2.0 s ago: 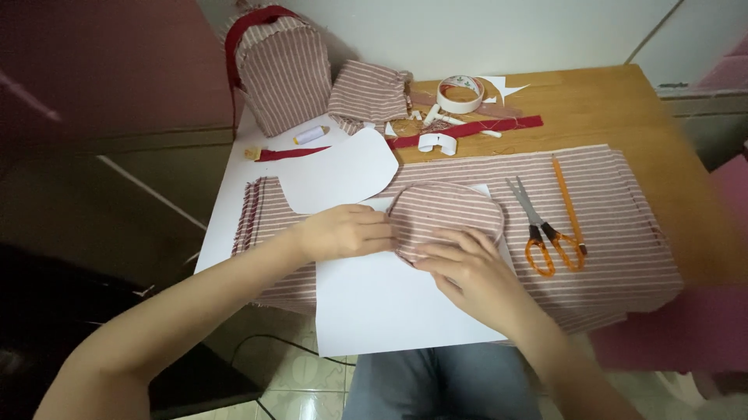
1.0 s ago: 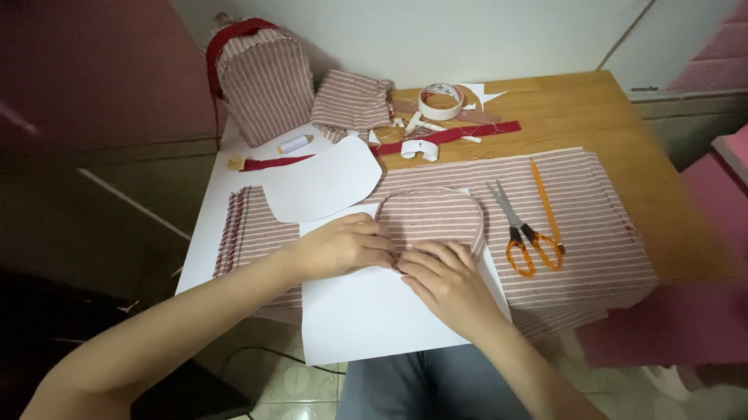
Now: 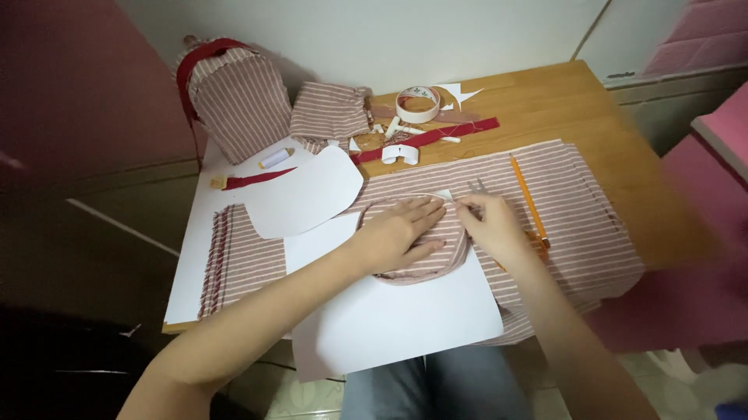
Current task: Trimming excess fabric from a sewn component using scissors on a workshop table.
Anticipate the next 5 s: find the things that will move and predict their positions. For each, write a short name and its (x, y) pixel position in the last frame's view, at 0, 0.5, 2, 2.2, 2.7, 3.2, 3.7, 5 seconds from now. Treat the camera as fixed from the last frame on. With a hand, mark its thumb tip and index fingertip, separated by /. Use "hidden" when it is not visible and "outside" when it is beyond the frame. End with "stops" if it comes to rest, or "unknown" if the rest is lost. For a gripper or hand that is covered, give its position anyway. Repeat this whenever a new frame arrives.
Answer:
round pink striped sewn fabric piece: (414, 238) (412, 239) (405, 233) (417, 234) (422, 273) (411, 270) (409, 266) (405, 297)
left hand: (438, 248)/(445, 213) (436, 248)/(442, 216) (352, 250)/(347, 225) (351, 256)/(353, 228) (382, 268)/(366, 226) (378, 268)/(373, 226) (378, 257)/(366, 226) (341, 281)/(321, 250)
right hand: (457, 205)/(453, 204) (456, 208)/(450, 203) (415, 302)/(405, 253) (425, 281)/(414, 256) (472, 252)/(475, 226) (440, 254)/(448, 209) (458, 233)/(444, 212) (492, 299)/(481, 279)

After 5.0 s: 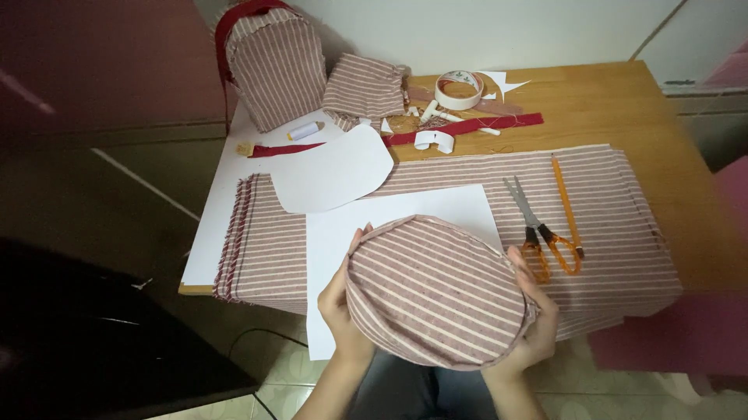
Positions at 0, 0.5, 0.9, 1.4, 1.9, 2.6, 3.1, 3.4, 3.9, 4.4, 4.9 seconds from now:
round pink striped sewn fabric piece: (436, 292) (424, 294) (432, 300) (419, 303) (414, 296) (411, 244) (417, 273) (440, 236) (445, 271) (428, 290) (426, 263)
left hand: (372, 268)/(354, 233) (361, 255)/(355, 219) (358, 276)/(351, 293) (360, 258)/(359, 229) (356, 252)/(359, 222) (377, 254)/(371, 223) (351, 244)/(381, 225) (363, 263)/(394, 241) (389, 280)/(391, 242) (403, 258)/(409, 225) (389, 234)/(393, 218)
right hand: (527, 306)/(517, 284) (511, 307)/(504, 286) (521, 309)/(510, 287) (478, 310)/(504, 295) (456, 308)/(483, 296) (472, 277)/(465, 238) (461, 282)/(463, 243) (457, 283)/(513, 235) (480, 261)/(500, 211) (474, 248)/(455, 229) (449, 263)/(439, 245)

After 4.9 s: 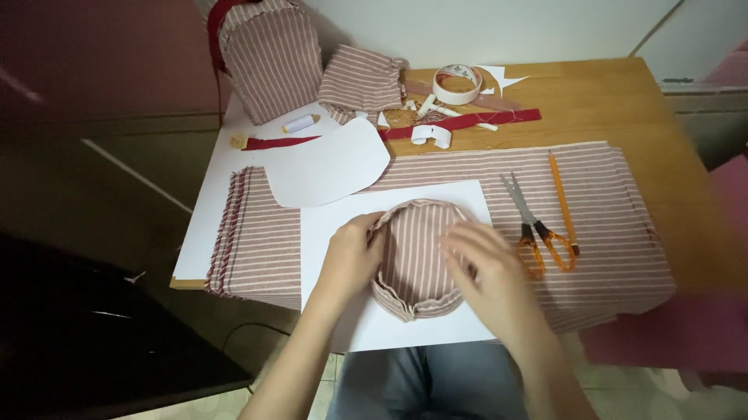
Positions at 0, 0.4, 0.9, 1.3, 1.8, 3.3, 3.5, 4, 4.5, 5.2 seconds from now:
round pink striped sewn fabric piece: (422, 259) (419, 257) (421, 256) (421, 257) (421, 257) (413, 226) (413, 228) (413, 226) (404, 215) (422, 258)
left hand: (384, 230)/(389, 213) (377, 224)/(383, 209) (380, 224)/(384, 206) (377, 225)/(387, 213) (410, 204)/(412, 188) (350, 221)/(363, 198) (348, 221)/(364, 197) (328, 217)/(361, 193) (339, 213)/(390, 194) (349, 225)/(404, 220)
right hand: (445, 259)/(435, 241) (401, 269)/(392, 234) (404, 281)/(394, 233) (395, 275)/(394, 230) (465, 299)/(487, 268) (470, 241)/(476, 219) (467, 240)/(466, 223) (469, 257)/(464, 236) (422, 282)/(420, 256) (504, 263)/(490, 224)

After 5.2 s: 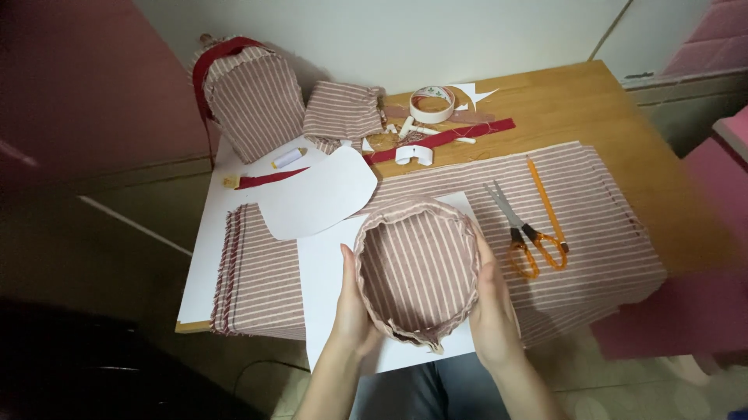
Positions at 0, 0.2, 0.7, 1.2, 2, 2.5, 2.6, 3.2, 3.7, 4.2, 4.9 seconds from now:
round pink striped sewn fabric piece: (417, 272) (417, 272) (415, 273) (422, 287) (411, 289) (418, 272) (417, 286) (448, 303) (447, 310) (420, 271) (418, 273)
left hand: (344, 249)/(396, 237) (344, 250)/(393, 239) (340, 251)/(395, 242) (343, 261)/(382, 255) (327, 260)/(372, 242) (347, 257)/(381, 244) (342, 251)/(387, 247) (360, 274)/(377, 269) (354, 273)/(385, 268) (353, 267)/(383, 249) (355, 274)/(372, 249)
right hand: (493, 267)/(478, 231) (492, 270)/(477, 230) (489, 270)/(476, 234) (457, 321)/(464, 282) (443, 365)/(457, 297) (466, 338)/(462, 323) (483, 327)/(473, 311) (518, 299)/(496, 284) (544, 305)/(481, 316) (512, 267)/(483, 249) (481, 284)/(481, 250)

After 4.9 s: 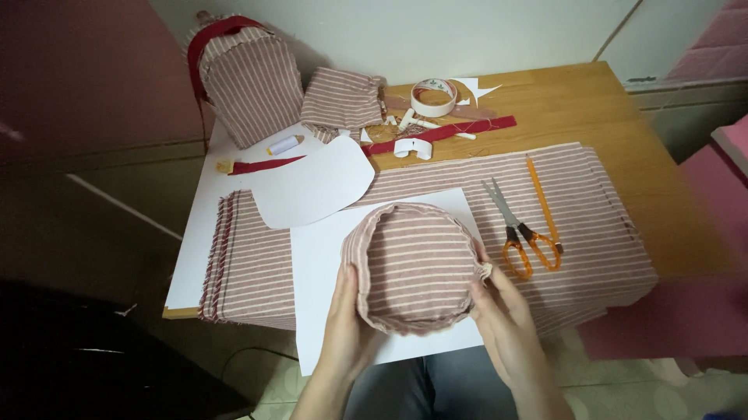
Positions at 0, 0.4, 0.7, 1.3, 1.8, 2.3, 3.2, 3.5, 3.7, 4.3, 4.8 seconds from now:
round pink striped sewn fabric piece: (413, 268) (408, 267) (405, 294) (402, 269) (366, 278) (366, 142) (413, 126) (380, 116) (355, 131) (331, 147) (323, 149)
left hand: (350, 267)/(367, 243) (333, 262)/(378, 250) (333, 256)/(377, 257) (342, 286)/(361, 260) (337, 286)/(330, 270) (346, 153)/(336, 145) (385, 116)/(368, 104) (354, 123)/(374, 117) (355, 136)/(376, 122) (345, 126)/(366, 121) (336, 121)/(364, 110)
right hand: (476, 283)/(477, 248) (512, 274)/(477, 247) (476, 298)/(452, 274) (437, 314)/(442, 269) (436, 322)/(438, 280) (445, 156)/(447, 139) (453, 124)/(460, 99) (501, 125)/(500, 119) (511, 99)/(511, 109) (513, 265)/(522, 232) (530, 235)/(529, 206)

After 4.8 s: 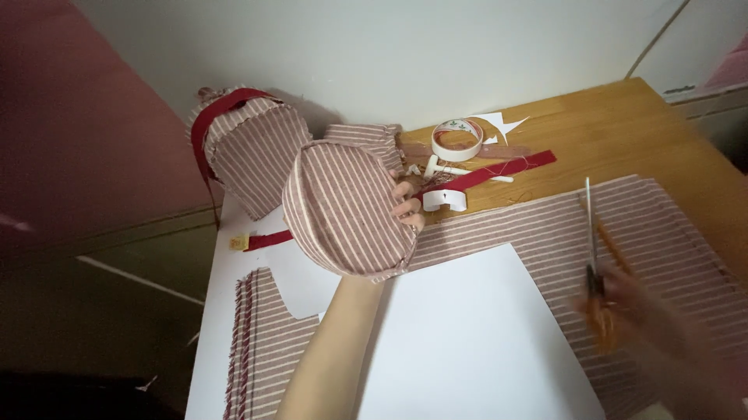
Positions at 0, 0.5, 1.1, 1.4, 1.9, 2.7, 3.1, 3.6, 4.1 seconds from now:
round pink striped sewn fabric piece: (351, 210) (355, 202) (327, 187) (313, 190) (310, 188) (306, 189) (306, 188) stops
orange-handled scissors: (595, 274) (486, 187) (453, 207) (423, 234) (415, 248) (413, 252) (413, 251) (411, 251) (408, 246)
left hand: (361, 177)/(393, 163) (363, 176)/(388, 157) (338, 181)/(353, 156) (342, 162)/(354, 150) (342, 162)/(352, 149) (342, 163)/(351, 150) (344, 163)/(351, 149) (342, 163)/(349, 150) (338, 162)/(344, 149)
right hand: (614, 289)/(602, 251) (460, 229)/(464, 194) (435, 228)/(446, 189) (429, 255)/(428, 224) (426, 265)/(425, 241) (421, 271)/(423, 245) (423, 268)/(424, 245) (427, 263)/(426, 245) (417, 266)/(409, 236)

